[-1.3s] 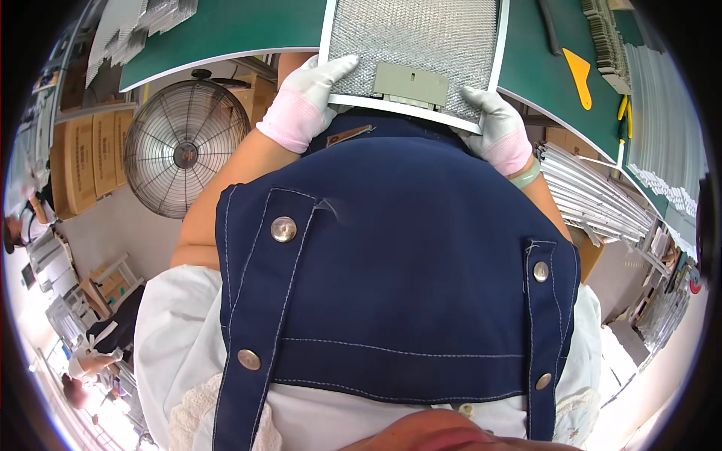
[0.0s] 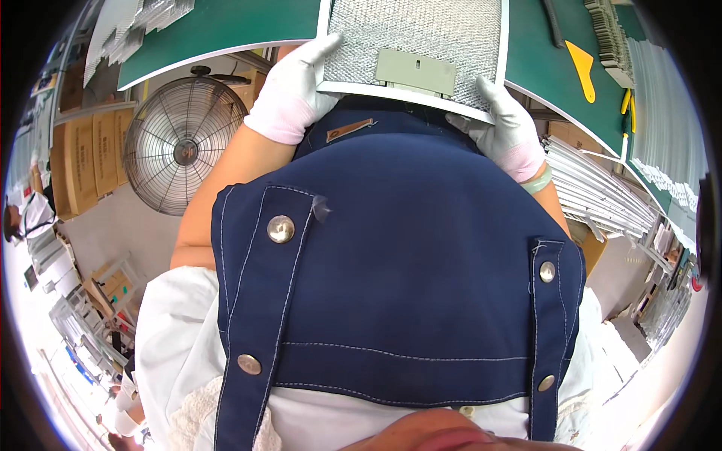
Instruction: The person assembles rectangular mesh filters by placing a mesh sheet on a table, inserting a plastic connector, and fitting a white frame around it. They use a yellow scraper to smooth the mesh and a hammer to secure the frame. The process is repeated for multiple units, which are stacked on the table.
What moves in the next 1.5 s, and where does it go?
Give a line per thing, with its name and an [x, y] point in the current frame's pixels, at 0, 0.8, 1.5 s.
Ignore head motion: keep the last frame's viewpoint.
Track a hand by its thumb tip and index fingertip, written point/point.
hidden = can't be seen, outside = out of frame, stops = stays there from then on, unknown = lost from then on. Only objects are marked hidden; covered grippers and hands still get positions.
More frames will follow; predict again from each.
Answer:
left hand: [329, 43]/[341, 35] [357, 52]/[361, 46] [353, 63]/[364, 49]
right hand: [484, 80]/[464, 74] [460, 97]/[447, 95] [476, 80]/[466, 79]

